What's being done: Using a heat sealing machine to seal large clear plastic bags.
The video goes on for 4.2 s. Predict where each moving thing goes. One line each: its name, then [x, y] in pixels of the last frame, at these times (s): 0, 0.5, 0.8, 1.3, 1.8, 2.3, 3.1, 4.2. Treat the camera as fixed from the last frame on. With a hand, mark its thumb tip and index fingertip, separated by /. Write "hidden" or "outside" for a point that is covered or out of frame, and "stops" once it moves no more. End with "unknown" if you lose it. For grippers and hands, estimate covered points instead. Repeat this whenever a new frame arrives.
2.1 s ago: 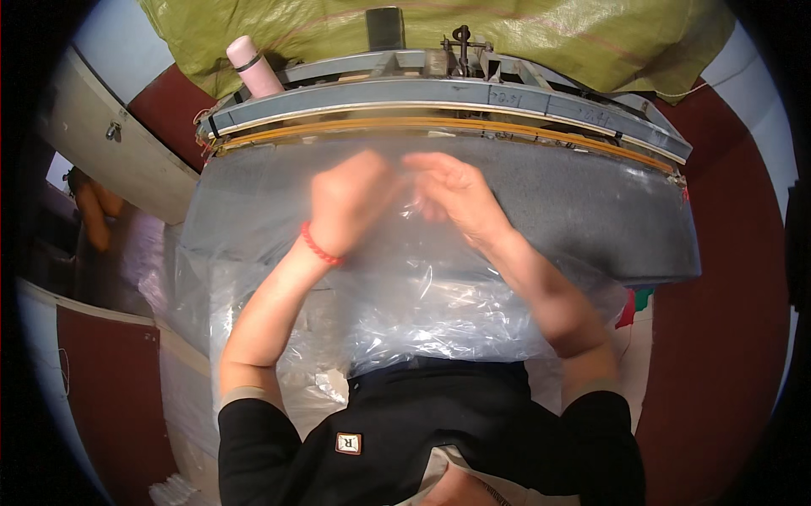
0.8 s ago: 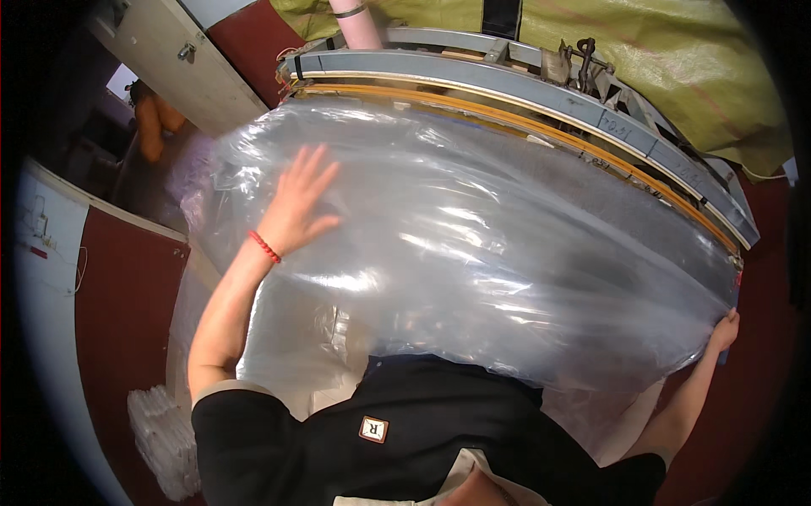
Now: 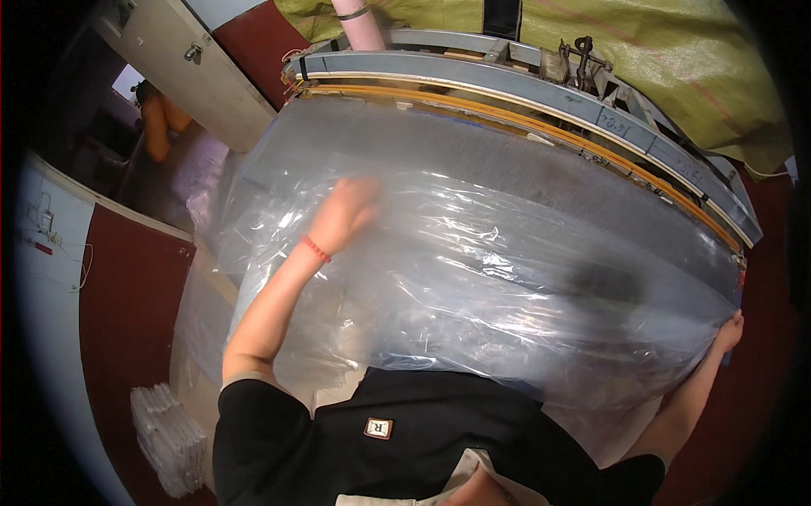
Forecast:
large clear plastic bag film: [456, 285] [470, 295] [521, 263] [537, 248] [528, 243] [456, 231] [493, 282] [489, 271]
left hand: [377, 208]/[374, 186] [385, 175]/[379, 170] [341, 115]/[343, 117] [346, 85]/[344, 94] [344, 89]/[348, 90] [281, 125]/[274, 124] [370, 302]/[400, 206] [399, 146]/[392, 140]
right hand: [739, 309]/[739, 312] [758, 361]/[757, 354] [750, 297]/[747, 293] [725, 234]/[724, 240] [741, 245]/[738, 245] [549, 162]/[556, 164] [721, 297]/[722, 303] [721, 298]/[722, 304]

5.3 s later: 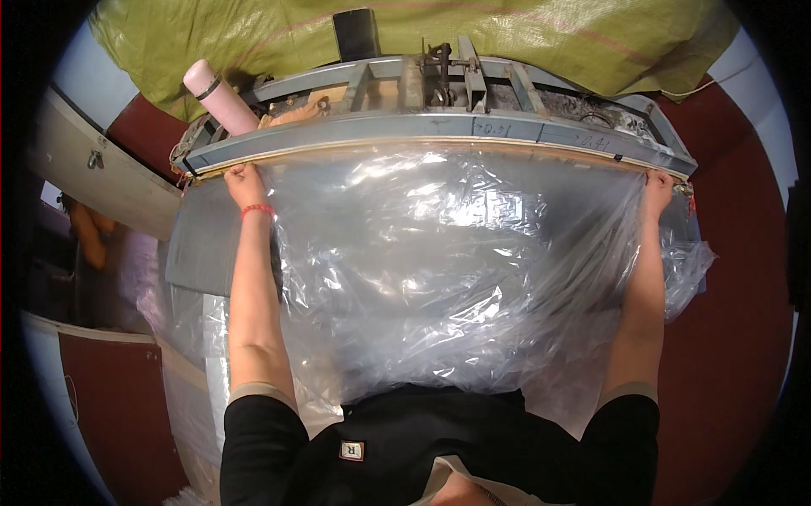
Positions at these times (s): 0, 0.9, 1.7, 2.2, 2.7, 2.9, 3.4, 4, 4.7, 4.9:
large clear plastic bag film: [444, 266] [423, 318] [425, 335] [360, 280] [355, 279] [326, 299] [321, 309] [256, 368] [243, 401] [246, 398]
left hand: [246, 162]/[246, 166] [330, 246]/[327, 241] [300, 340]/[303, 340] [204, 226]/[195, 219] [214, 210]/[205, 195] [156, 250]/[153, 243] [221, 348]/[220, 344] [164, 405]/[165, 406] [231, 425]/[224, 415] [232, 410]/[227, 402]
right hand: [650, 168]/[653, 171] [635, 333]/[645, 334] [598, 160]/[595, 153] [690, 225]/[695, 225] [689, 230]/[697, 236] [705, 225]/[712, 232] [681, 193]/[685, 191] [310, 292]/[307, 283] [217, 361]/[230, 367] [223, 398]/[228, 383]

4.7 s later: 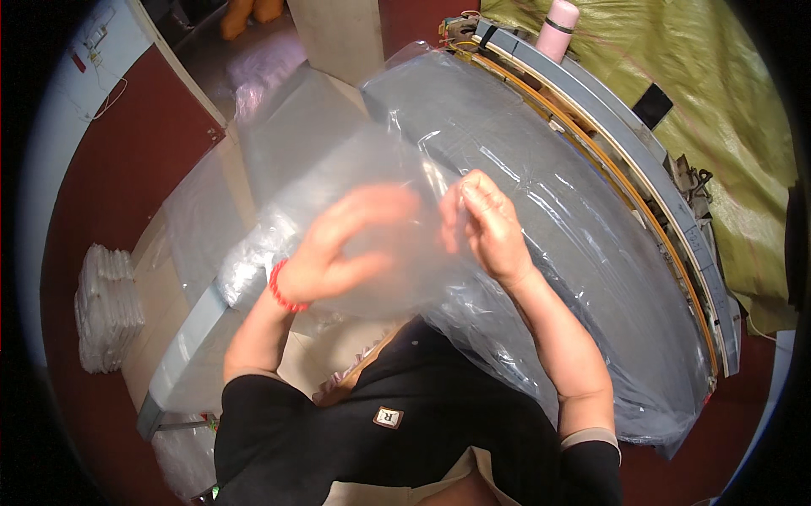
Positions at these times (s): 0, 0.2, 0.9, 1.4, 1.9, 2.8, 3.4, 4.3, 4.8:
large clear plastic bag film: [456, 247] [456, 247] [474, 200] [574, 286] [622, 334] [617, 358] [604, 343] [561, 268] [534, 268]
left hand: [410, 256]/[410, 239] [405, 242]/[402, 230] [197, 236]/[194, 219] [459, 241]/[463, 229] [675, 314]/[672, 313] [611, 288]/[607, 286] [436, 146]/[437, 152] [410, 14]/[418, 0] [422, 122]/[409, 116]
right hand: [465, 190]/[464, 207] [446, 225]/[452, 218] [631, 209]/[614, 198] [633, 320]/[635, 301] [660, 368]/[669, 355] [685, 407]/[683, 411] [685, 415]/[688, 416] stops

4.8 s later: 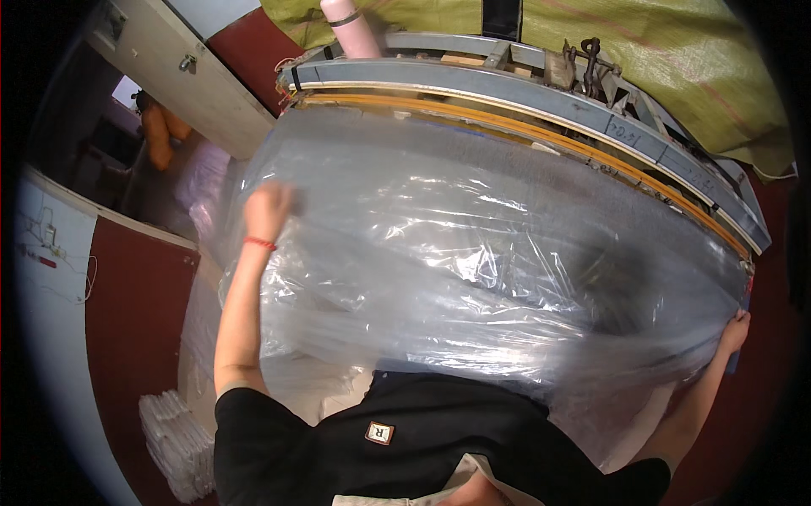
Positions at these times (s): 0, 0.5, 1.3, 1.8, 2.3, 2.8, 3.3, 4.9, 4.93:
large clear plastic bag film: [456, 266] [485, 288] [535, 251] [520, 257] [460, 256] [475, 287] [481, 281] [580, 308] [576, 307]
left hand: [290, 193]/[280, 193] [401, 163]/[396, 157] [336, 96]/[335, 101] [334, 104]/[338, 103] [294, 155]/[288, 154] [369, 202]/[357, 172] [346, 149]/[338, 146] [265, 195]/[261, 192] [277, 210]/[273, 204]
right hand: [741, 310]/[744, 313] [764, 343]/[765, 336] [732, 238]/[732, 244] [746, 243]/[745, 251] [600, 196]/[605, 198] [723, 303]/[723, 307] [727, 302]/[726, 305] [751, 336]/[755, 347] [746, 337]/[748, 345]

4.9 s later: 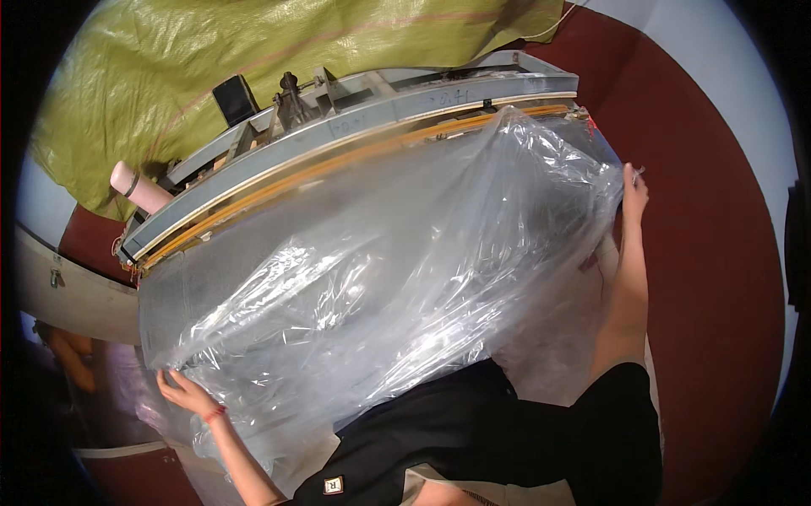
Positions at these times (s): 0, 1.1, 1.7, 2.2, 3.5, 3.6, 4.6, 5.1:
large clear plastic bag film: [405, 285] [328, 330] [318, 330] [344, 320] [318, 313] [322, 311] [452, 266] [356, 312]
left hand: [175, 367]/[170, 364] [309, 227]/[272, 165] [276, 174]/[267, 173] [271, 323]/[286, 320] [172, 306]/[159, 296] [173, 298]/[161, 290] [532, 371]/[542, 358] [151, 388]/[149, 384]
right hand: [623, 162]/[634, 165] [342, 85]/[339, 126] [302, 154]/[287, 131] [465, 105]/[461, 109] [615, 156]/[618, 156] [617, 155]/[620, 156] [601, 148]/[599, 159] [610, 149]/[606, 151]

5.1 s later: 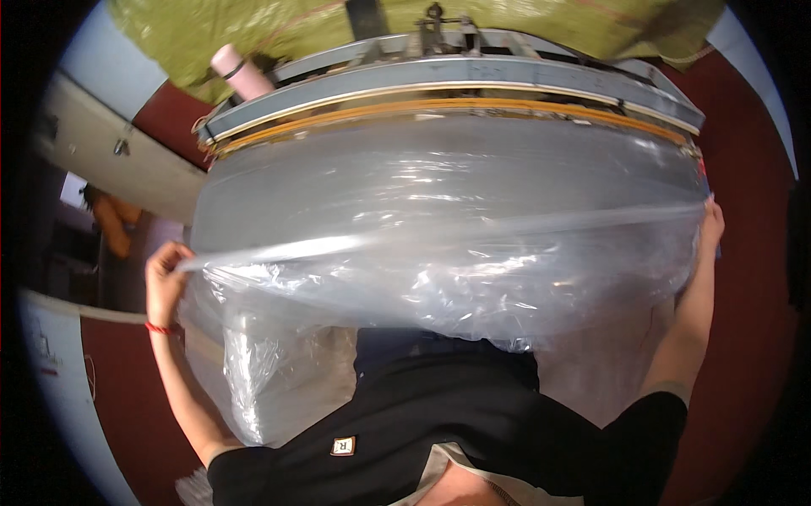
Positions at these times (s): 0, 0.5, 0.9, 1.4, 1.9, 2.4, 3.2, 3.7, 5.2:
large clear plastic bag film: [437, 253] [415, 243] [415, 244] [430, 241] [472, 217] [472, 213] [447, 222] [393, 262] [437, 234]
left hand: [189, 264]/[189, 259] [314, 248]/[312, 211] [313, 194]/[307, 173] [319, 162]/[309, 155] [263, 141]/[266, 145] [256, 138]/[257, 143] [269, 170]/[270, 170] [265, 231]/[267, 224] [225, 206]/[227, 174]
right hand: [708, 199]/[705, 200] [714, 201]/[708, 205] [715, 201]/[709, 205] [732, 221]/[726, 221] [675, 148]/[671, 153] [672, 135]/[674, 141] [728, 190]/[732, 187] [346, 185]/[352, 177] [710, 218]/[716, 227]

